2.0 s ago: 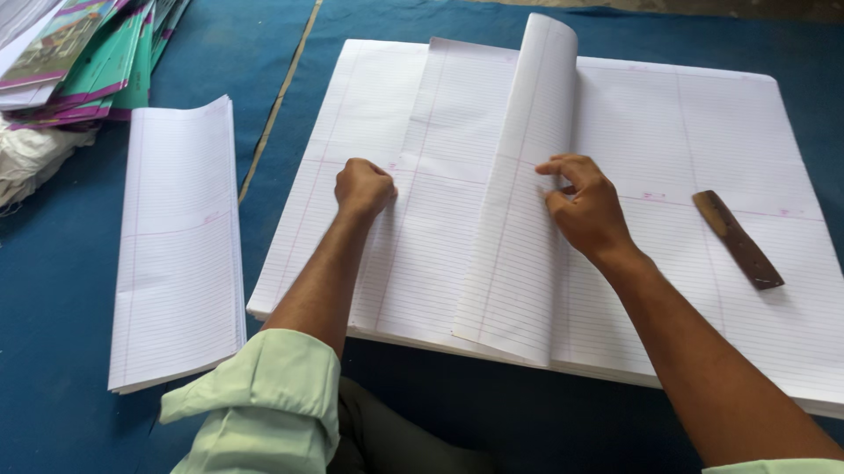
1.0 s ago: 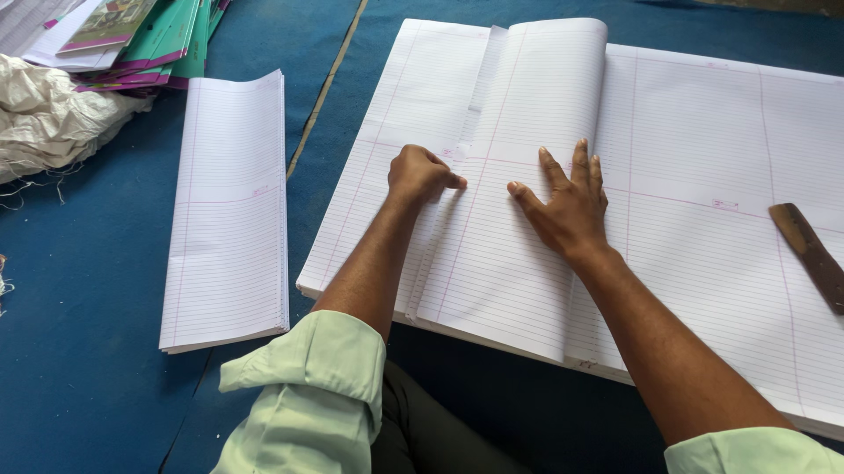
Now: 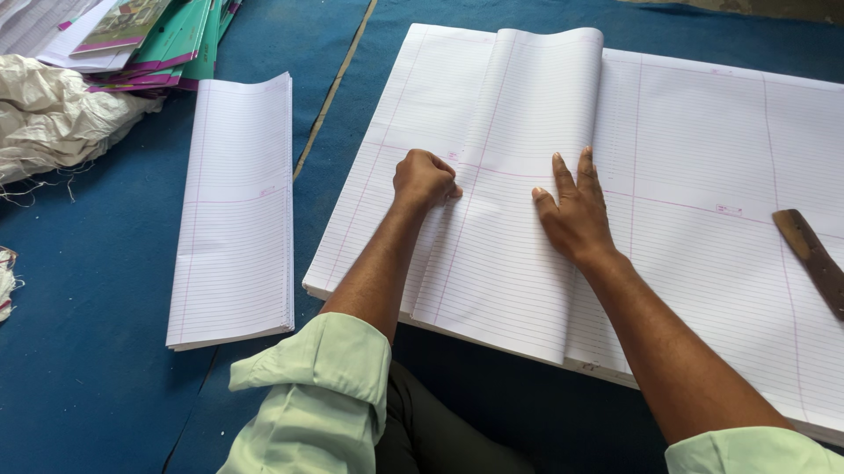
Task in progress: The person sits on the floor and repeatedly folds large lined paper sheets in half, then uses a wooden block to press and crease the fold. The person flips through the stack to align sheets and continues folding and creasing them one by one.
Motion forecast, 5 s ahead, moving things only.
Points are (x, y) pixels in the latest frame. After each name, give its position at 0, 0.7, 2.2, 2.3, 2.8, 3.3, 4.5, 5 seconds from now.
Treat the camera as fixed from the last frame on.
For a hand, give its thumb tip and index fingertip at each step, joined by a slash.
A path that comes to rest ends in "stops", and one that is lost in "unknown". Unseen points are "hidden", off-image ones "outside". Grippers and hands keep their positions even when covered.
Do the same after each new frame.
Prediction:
folded bunch of lined paper sheets: (514, 182) (515, 183) (530, 178) stops
flat brown wooden block: (812, 263) (812, 263) (818, 265) (819, 266) (671, 200) (603, 234) (620, 81) (626, 54)
left hand: (451, 179)/(451, 177) (460, 174)/(442, 175) (515, 224)/(525, 154) (514, 225)/(526, 155) (512, 225)/(525, 154) (514, 226)/(521, 152) (510, 224)/(522, 142) (511, 224)/(522, 141)
right hand: (535, 191)/(558, 157) (531, 196)/(555, 161) (792, 259)/(807, 243) (801, 258)/(811, 231) (647, 203)/(633, 183) (580, 245)/(565, 212) (598, 87)/(599, 62) (612, 56)/(626, 36)

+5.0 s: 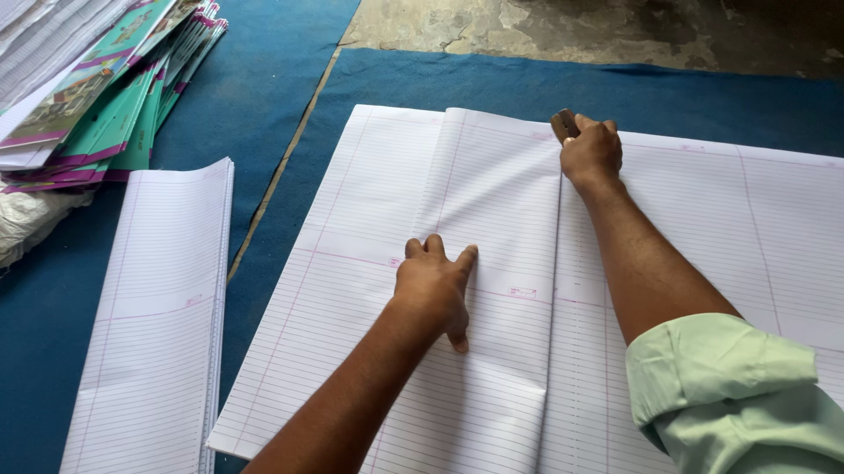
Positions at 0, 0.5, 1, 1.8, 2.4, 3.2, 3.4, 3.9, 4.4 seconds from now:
folded bunch of lined paper sheets: (485, 290) (487, 291) (481, 295) (480, 305) (482, 312) (478, 298) (480, 306) (475, 296) (504, 310)
flat brown wooden block: (580, 145) (574, 173) (565, 245) (572, 427) outside (733, 449) (766, 443) (783, 447) (800, 451)
left hand: (459, 356)/(470, 247) (460, 355)/(471, 246) (464, 353)/(460, 250) (466, 352)/(452, 263) (467, 356)/(451, 278) (485, 337)/(486, 334) (533, 343)/(512, 335) (514, 334)/(516, 291) (548, 288)/(542, 286)
right hand: (569, 140)/(582, 116) (557, 171)/(557, 146) (550, 245)/(542, 214) (553, 432)/(520, 397) outside (709, 434)/(695, 387) (754, 430)/(739, 388) (743, 398)/(749, 375) (671, 391)/(681, 350)

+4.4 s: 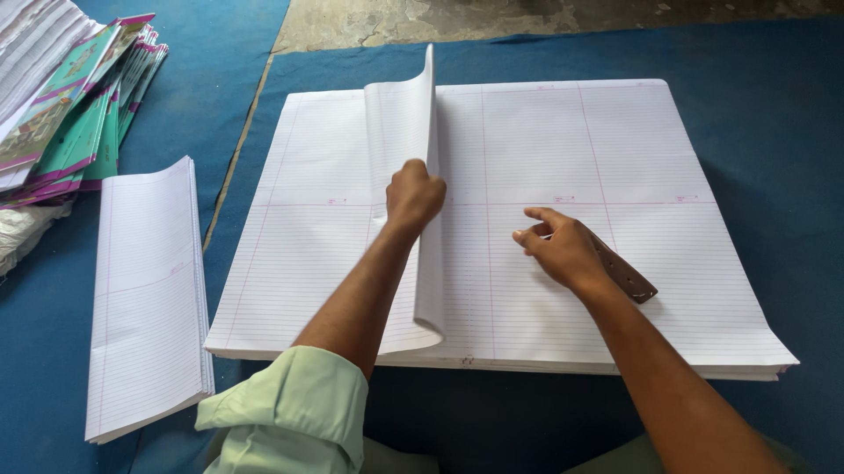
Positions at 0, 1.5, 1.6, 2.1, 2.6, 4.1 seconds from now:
folded bunch of lined paper sheets: (406, 208) (432, 191) (432, 192) (432, 191) (373, 193) (132, 287)
left hand: (431, 185)/(430, 188) (386, 232)/(393, 235) (391, 240)/(394, 241) (401, 247)/(385, 240) (342, 242)/(321, 229) (99, 346)/(92, 335)
right hand: (517, 235)/(530, 215) (496, 246)/(489, 255) (496, 246)/(489, 255) (476, 257)/(489, 237) (404, 260)/(423, 230) (164, 354)/(194, 316)

